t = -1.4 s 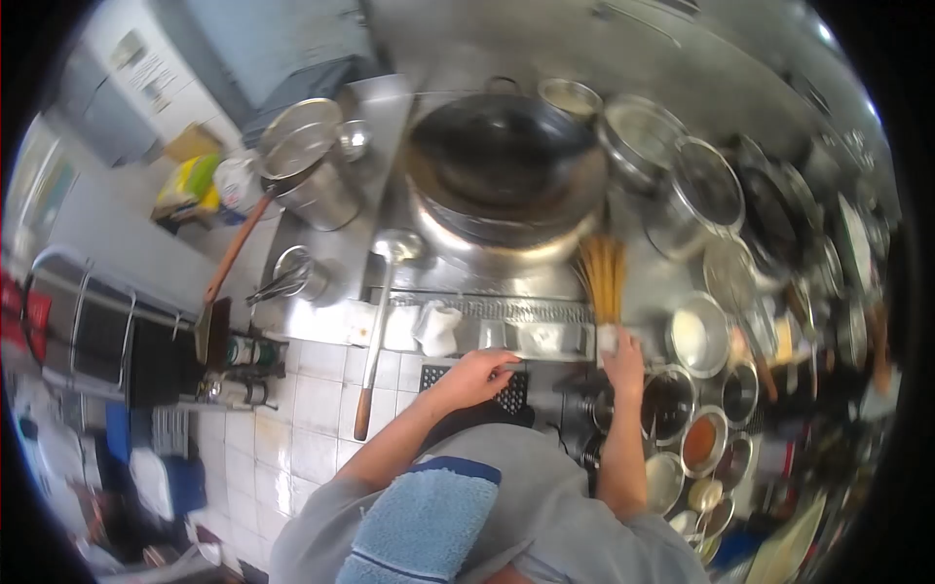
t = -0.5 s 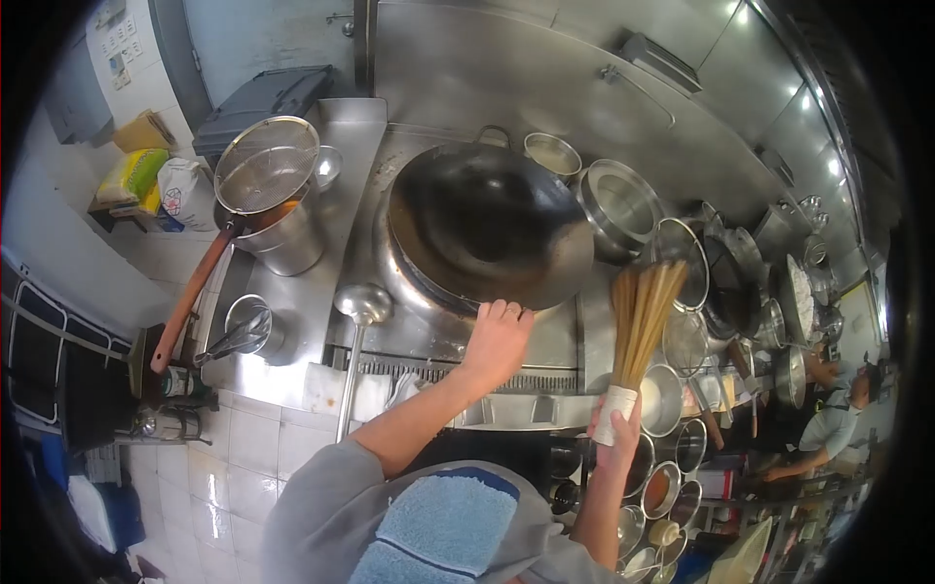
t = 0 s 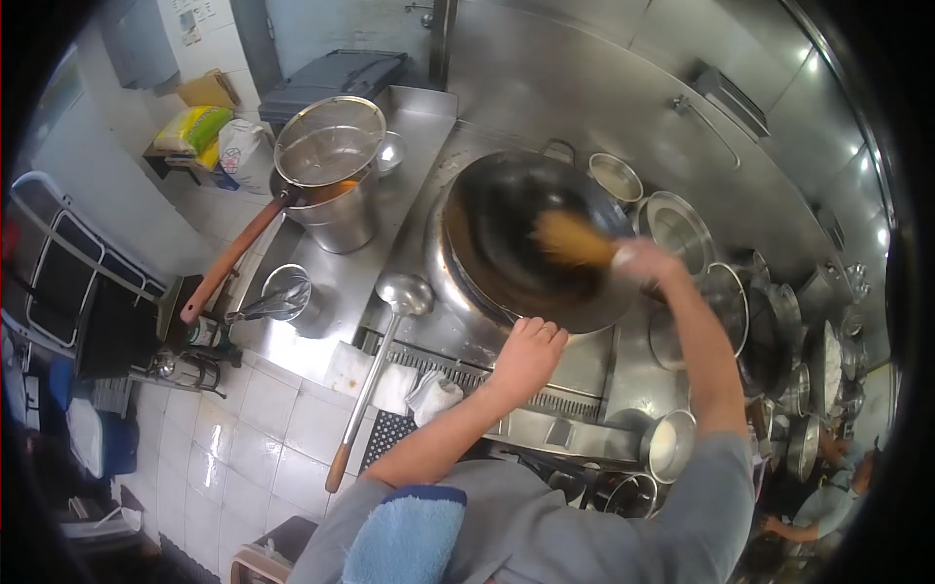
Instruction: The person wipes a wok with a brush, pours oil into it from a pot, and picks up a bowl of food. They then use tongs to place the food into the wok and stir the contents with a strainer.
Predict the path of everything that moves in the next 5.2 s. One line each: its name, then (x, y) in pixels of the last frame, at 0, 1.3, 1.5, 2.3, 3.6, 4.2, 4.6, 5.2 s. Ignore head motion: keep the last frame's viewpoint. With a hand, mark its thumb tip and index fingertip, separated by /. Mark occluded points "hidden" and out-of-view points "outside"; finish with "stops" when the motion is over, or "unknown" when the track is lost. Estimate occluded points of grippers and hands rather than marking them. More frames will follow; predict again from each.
bamboo wok brush: (584, 245) (533, 240) (603, 248) (497, 244) (696, 239) (605, 386) stops
long steel ladle with wooden grip: (378, 365) (378, 365) (378, 365) (378, 365) (378, 365) (380, 369) (493, 283) (640, 398)
left hand: (554, 356)/(563, 337) (557, 343)/(557, 341) (555, 345)/(556, 342) (559, 341)/(558, 338) (535, 363)/(544, 341) (372, 447)/(361, 448) (513, 459)/(513, 429) (243, 366)/(228, 340)
right hand: (618, 273)/(613, 248) (551, 284)/(557, 252) (632, 283)/(623, 251) (533, 289)/(529, 252) (697, 296)/(718, 262) (601, 428)/(620, 408) (503, 480)/(514, 431) (570, 488)/(576, 488)

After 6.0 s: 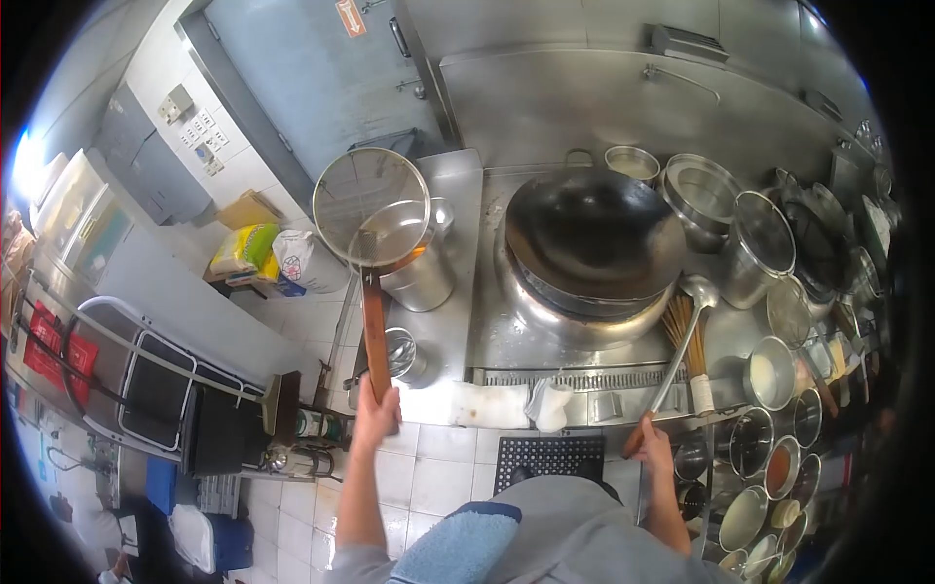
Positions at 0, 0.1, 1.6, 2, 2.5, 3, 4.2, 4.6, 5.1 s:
long steel ladle with wooden grip: (673, 365) (672, 363) (706, 311) (474, 303) (477, 387) stops
mesh strainer with wooden handle: (371, 277) (386, 313) (487, 384) stops
steel oil pot: (408, 258) (408, 258) (408, 258) (408, 258) (408, 258) (408, 258) (405, 241) (427, 218) (478, 214)
left hand: (397, 390)/(389, 382) (427, 430)/(417, 421) (646, 425)/(645, 394) (497, 409)/(488, 407) (478, 431)/(466, 436) (479, 439)/(458, 432) (363, 252)/(363, 251) (372, 213)/(364, 213) (419, 180)/(415, 180)
right hand: (645, 422)/(639, 433) (647, 432)/(642, 443) (672, 444)/(677, 439) (639, 430)/(638, 413) (653, 433)/(652, 419) (656, 442)/(655, 427) (421, 260)/(424, 268) (451, 241)/(451, 250) (512, 239)/(509, 244)

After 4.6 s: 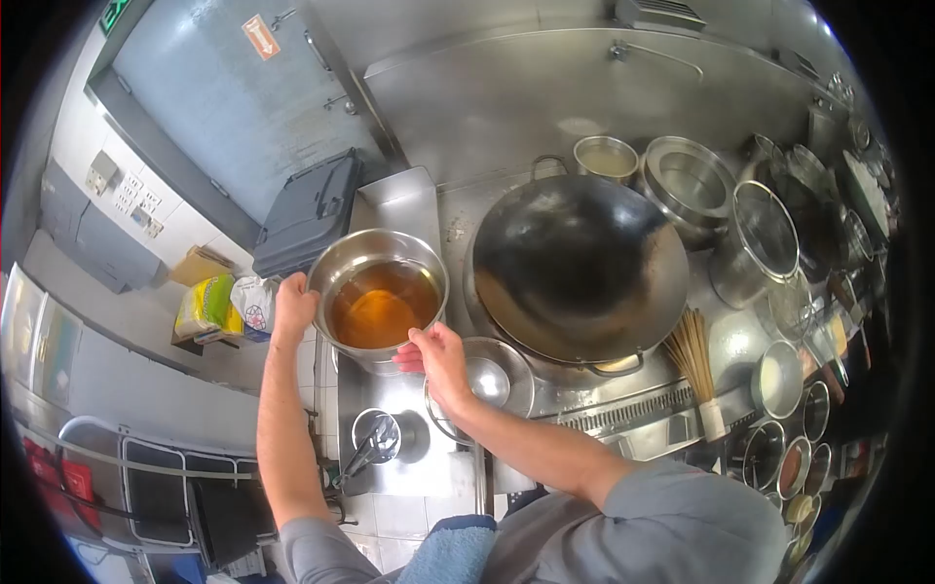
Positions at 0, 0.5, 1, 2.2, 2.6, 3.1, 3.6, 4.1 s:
steel oil pot: (378, 295) (438, 285) (451, 283) (457, 274) (460, 272) (458, 275) (442, 291) (386, 301)
left hand: (312, 296)/(303, 299) (358, 253)/(353, 253) (379, 240)/(379, 239) (421, 231)/(413, 219) (426, 227)/(420, 216) (423, 234)/(417, 223) (371, 278)/(366, 267) (323, 325)/(319, 329)
right hand: (413, 329)/(415, 340) (488, 319)/(485, 325) (505, 318)/(501, 327) (514, 325)/(513, 331) (514, 325)/(513, 330) (516, 328)/(515, 335) (500, 333)/(499, 346) (434, 316)/(440, 329)

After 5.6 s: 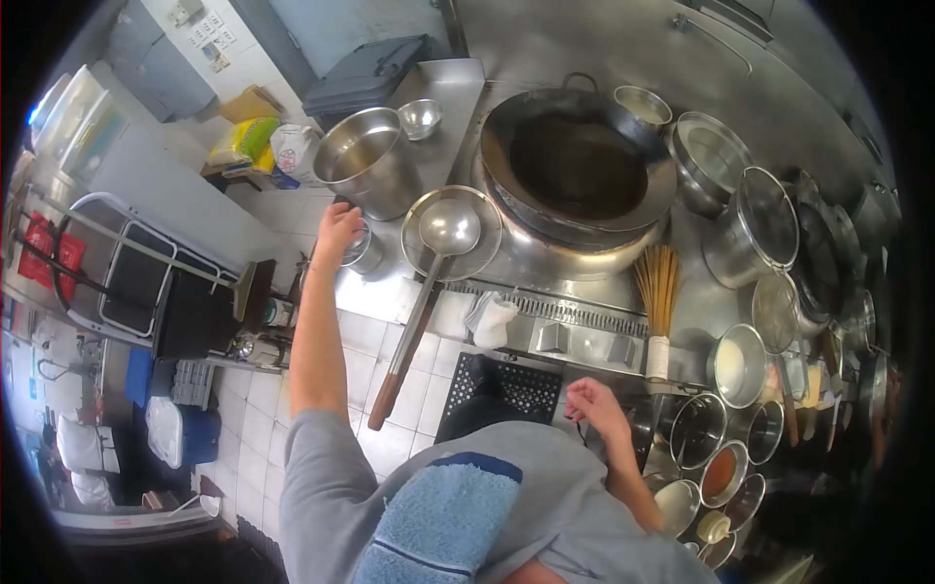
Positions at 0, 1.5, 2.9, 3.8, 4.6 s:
long steel ladle with wooden grip: (421, 299) (430, 308) (446, 156) (367, 202) (318, 164)
white cloth: (491, 318) (305, 367) (344, 409) (391, 301) (265, 318)
left hand: (356, 209)/(346, 205) (295, 359)/(319, 348) (328, 403)/(351, 387) (409, 300)/(394, 270) (243, 299)/(297, 268)
right hand: (569, 396)/(568, 393) (408, 385)/(413, 386) (431, 186)/(446, 173) (403, 343)/(413, 325) (323, 301)/(333, 273)

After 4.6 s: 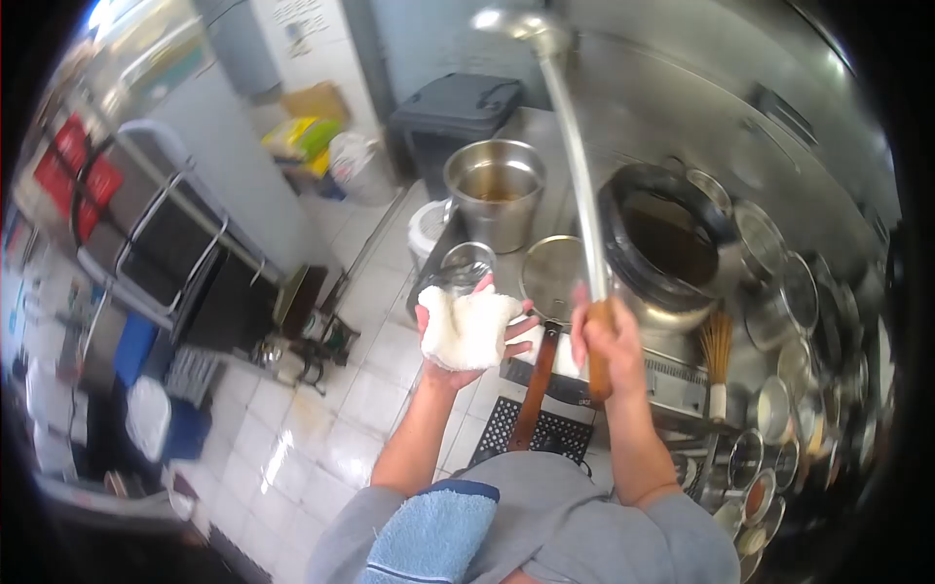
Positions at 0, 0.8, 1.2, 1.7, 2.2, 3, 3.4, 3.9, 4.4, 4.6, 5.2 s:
long steel ladle with wooden grip: (577, 182) (486, 189) stops
white cloth: (467, 327) (441, 435) (451, 423) (566, 376) (589, 356) (587, 357) (600, 376) (599, 369) stops
left hand: (430, 298)/(494, 278) (434, 432)/(445, 409) (448, 422)/(466, 405) (580, 383)/(582, 366) (607, 378)/(599, 361) (613, 377)/(610, 354) (626, 389)/(638, 355) (568, 553)/(593, 547) (553, 568)/(573, 563) (557, 556)/(577, 549) (538, 505)/(549, 499)
right hand: (587, 317)/(583, 291) (455, 212)/(464, 219) (531, 352)/(527, 351) (571, 567)/(569, 567) (562, 579)/(560, 578) (535, 568)/(534, 568) outside outside stops

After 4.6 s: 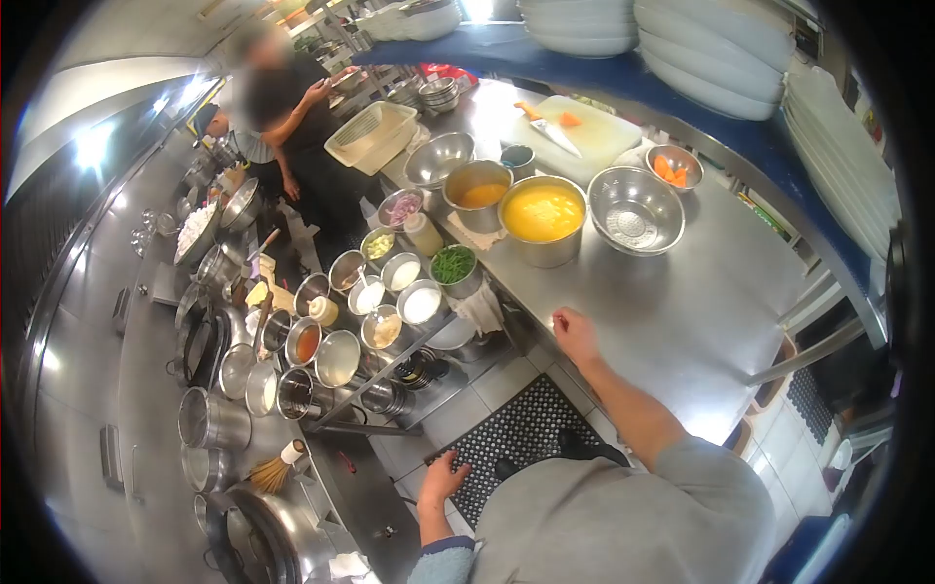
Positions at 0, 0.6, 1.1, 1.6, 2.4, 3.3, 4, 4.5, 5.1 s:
left hand: (469, 469)/(455, 454) (472, 496)/(464, 488) (377, 381)/(378, 377) (354, 339)/(358, 334) (337, 344)/(343, 338) (358, 342)/(363, 336) (365, 346)/(370, 340) (366, 346)/(371, 340) (402, 356)/(407, 350)

